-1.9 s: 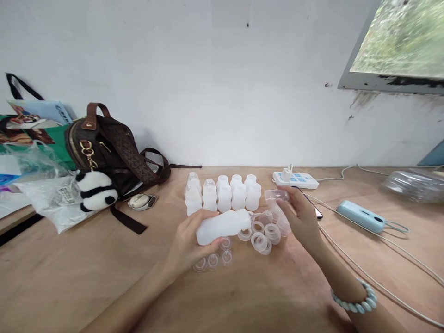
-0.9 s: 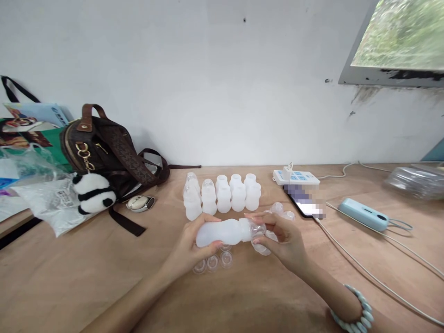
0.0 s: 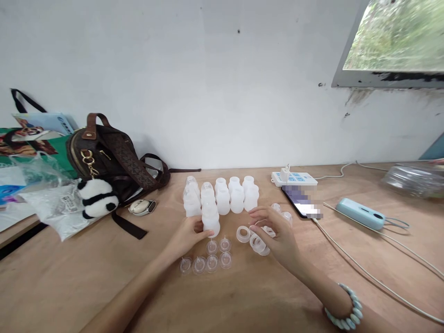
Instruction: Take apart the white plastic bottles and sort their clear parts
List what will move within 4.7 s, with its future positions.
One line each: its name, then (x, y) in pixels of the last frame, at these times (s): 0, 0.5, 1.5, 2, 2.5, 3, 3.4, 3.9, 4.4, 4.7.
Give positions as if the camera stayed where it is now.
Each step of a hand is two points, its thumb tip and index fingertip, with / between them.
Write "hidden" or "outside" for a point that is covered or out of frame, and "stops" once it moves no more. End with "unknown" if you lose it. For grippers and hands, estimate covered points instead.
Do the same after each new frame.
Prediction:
white plastic bottle: (211, 218) (207, 204) stops
clear dome cap: (209, 200) (207, 186) stops
clear silicone nipple: (212, 246) (212, 246) (212, 246) (212, 246) (221, 233) (232, 238) (233, 240) (236, 249) (235, 252) (238, 248)
clear screw ring: (243, 234) (243, 234) (243, 234) (242, 235) (239, 234) (233, 239) (233, 241) (232, 250) (224, 249) (228, 246)
left hand: (216, 233)/(216, 227) (200, 240)/(217, 237) (205, 236)/(216, 228) (213, 252)/(217, 246) (225, 240)/(223, 227) (233, 251)/(232, 231) (236, 252)/(233, 232) (239, 262)/(233, 242) (230, 265)/(220, 247) (235, 260)/(227, 244)
right hand: (253, 224)/(251, 219) (250, 225)/(248, 226) (249, 226)/(245, 227) (246, 237)/(240, 238) (244, 245)/(246, 226) (237, 247)/(231, 238) (245, 242)/(238, 245) (247, 245)/(242, 251) (248, 246)/(246, 258) (238, 257)/(234, 241)

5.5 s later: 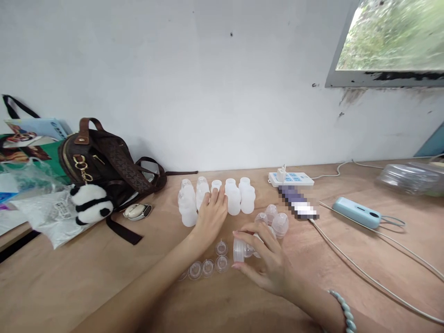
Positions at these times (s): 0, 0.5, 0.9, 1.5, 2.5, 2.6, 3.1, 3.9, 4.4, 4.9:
white plastic bottle: (218, 200) (216, 224) (221, 223) (215, 242) (216, 243) (219, 244) (226, 241) (222, 234) (216, 227) (224, 240)
clear dome cap: hidden hidden hidden hidden hidden hidden hidden hidden (263, 201) (255, 220)
clear silicone nipple: (249, 251) (253, 242) (251, 241) (247, 238) (248, 235) (251, 237) (251, 230) (250, 222) (241, 208) hidden
clear screw ring: (239, 251) (243, 241) (242, 239) (240, 235) (240, 235) (243, 238) (246, 235) (241, 226) (234, 214) hidden
left hand: (218, 206)/(228, 198) (220, 217)/(216, 204) (227, 236)/(228, 211) (218, 244)/(226, 242) (219, 233)/(227, 244) (223, 242)/(227, 239) (227, 249)/(230, 226) (222, 243)/(223, 221) (219, 234)/(218, 215) (230, 250)/(229, 228)
right hand: (238, 259)/(234, 236) (240, 248)/(238, 228) (239, 245)/(238, 225) (243, 241)/(234, 229) (244, 243)/(238, 223) (244, 240)/(239, 232) (245, 227)/(245, 231) (266, 214)/(261, 206) (267, 207)/(270, 197) (242, 240)/(258, 213)

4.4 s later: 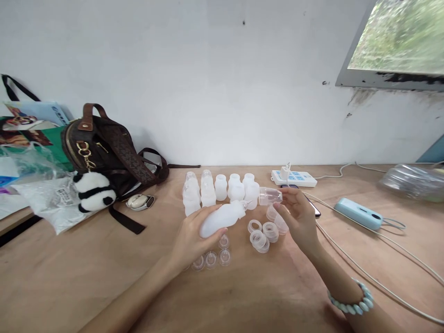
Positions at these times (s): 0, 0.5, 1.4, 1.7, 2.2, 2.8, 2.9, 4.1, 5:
white plastic bottle: (222, 219) (231, 232) (233, 233) (233, 240) (235, 235) (226, 219) (221, 215) (226, 211) (223, 196)
clear dome cap: (270, 196) (261, 215) (259, 216) (259, 218) (257, 221) (240, 212) (222, 203) (226, 196) (222, 183)
left hand: (224, 227)/(223, 208) (235, 243)/(234, 221) (237, 240)/(235, 224) (240, 232)/(240, 237) (235, 245)/(235, 222) (227, 228)/(228, 212) (227, 226)/(225, 210) (222, 230)/(227, 213) (216, 232)/(222, 223)
right hand: (274, 202)/(277, 193) (248, 233)/(264, 208) (246, 233)/(260, 210) (243, 240)/(260, 213) (242, 251)/(259, 212) (241, 242)/(247, 206) (243, 239)/(245, 207) (229, 247)/(223, 234) (223, 225)/(223, 218)

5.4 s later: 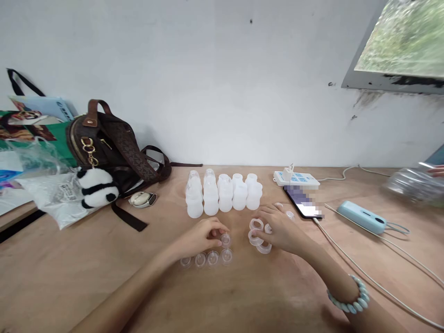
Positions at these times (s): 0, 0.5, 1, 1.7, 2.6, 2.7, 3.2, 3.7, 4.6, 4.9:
white plastic bottle: (223, 178) (223, 178) (223, 178) (223, 178) (223, 178) (223, 178) (223, 178) (224, 175) (225, 216) (222, 221)
clear silicone nipple: (225, 240) (231, 232) (239, 231) (242, 232) (245, 231) (248, 234) (261, 225) (264, 223) hidden hidden
clear screw ring: (256, 226) (250, 222) (240, 231) (240, 231) (236, 230) (239, 233) (252, 223) (256, 220) (302, 186) (279, 195)
left hand: (222, 243)/(230, 234) (236, 239)/(237, 230) (240, 237)/(237, 222) (246, 241)/(241, 222) (243, 242)/(236, 224) (245, 246)/(238, 227) (219, 168)/(227, 167) (221, 175)/(229, 175) (230, 214)/(236, 196) (229, 237)/(231, 215)
right hand: (253, 231)/(254, 225) (248, 235)/(246, 218) (239, 241)/(237, 226) (250, 230)/(248, 235) (246, 237)/(245, 226) (240, 245)/(238, 224) (248, 230)/(249, 214) (251, 227)/(253, 212) (298, 184)/(299, 184) (275, 199)/(279, 189)

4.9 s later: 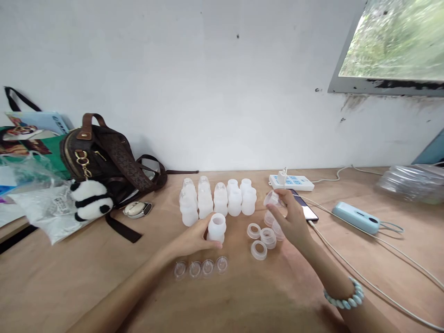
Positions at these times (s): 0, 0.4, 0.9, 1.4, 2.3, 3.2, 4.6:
white plastic bottle: (216, 228) (219, 234) (220, 240) (222, 242) (225, 242) (222, 234) (225, 248)
clear dome cap: hidden hidden hidden hidden hidden (265, 219) (257, 242)
clear silicone nipple: hidden (251, 231) (251, 234) (253, 234) hidden (248, 221) hidden
clear screw ring: (271, 200) (242, 230) (242, 235) (243, 235) (244, 235) (239, 226) hidden
left hand: (223, 245)/(226, 222) (223, 243)/(230, 231) (226, 249)/(228, 231) (228, 243)/(229, 238) (232, 249)/(231, 230) (224, 242)/(221, 223) (233, 253)/(231, 251)
right hand: (267, 204)/(271, 194) (242, 237)/(237, 222) (238, 243)/(237, 230) (243, 241)/(238, 220) (242, 229)/(241, 231) (265, 215)/(270, 221) (238, 259)/(235, 233)

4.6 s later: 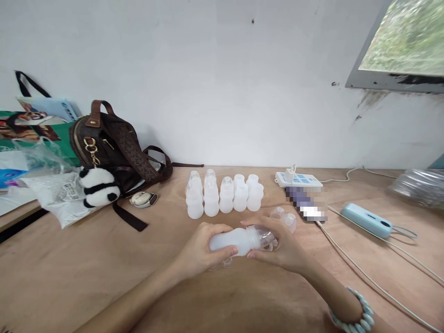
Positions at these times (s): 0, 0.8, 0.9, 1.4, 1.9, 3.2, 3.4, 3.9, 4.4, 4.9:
white plastic bottle: (232, 242) (229, 228) (232, 226) (235, 221) (226, 205) (226, 197) stops
clear dome cap: (266, 238) (256, 214) (256, 213) (237, 208) (227, 187) (226, 182) stops
clear silicone nipple: hidden hidden hidden hidden hidden (210, 234) (228, 234) (234, 233) (233, 236) (237, 226)
clear screw ring: hidden hidden hidden hidden hidden (258, 227) (257, 228) (235, 233) (233, 237) (234, 228)
left hand: (240, 248)/(237, 246) (233, 233)/(234, 224) (233, 234)/(234, 222) (221, 222)/(222, 209) (220, 226)/(223, 215) (210, 238)/(214, 236) (227, 239)/(231, 236) (235, 243)/(237, 224) (231, 249)/(236, 228) (238, 231)/(235, 222)
right hand: (245, 254)/(242, 228) (248, 242)/(252, 206) (244, 241)/(247, 212) (237, 229)/(240, 222) (229, 222)/(236, 224) (259, 216)/(258, 216) (258, 226)/(258, 224) (237, 239)/(232, 232) (235, 232)/(233, 237) (243, 219)/(245, 226)

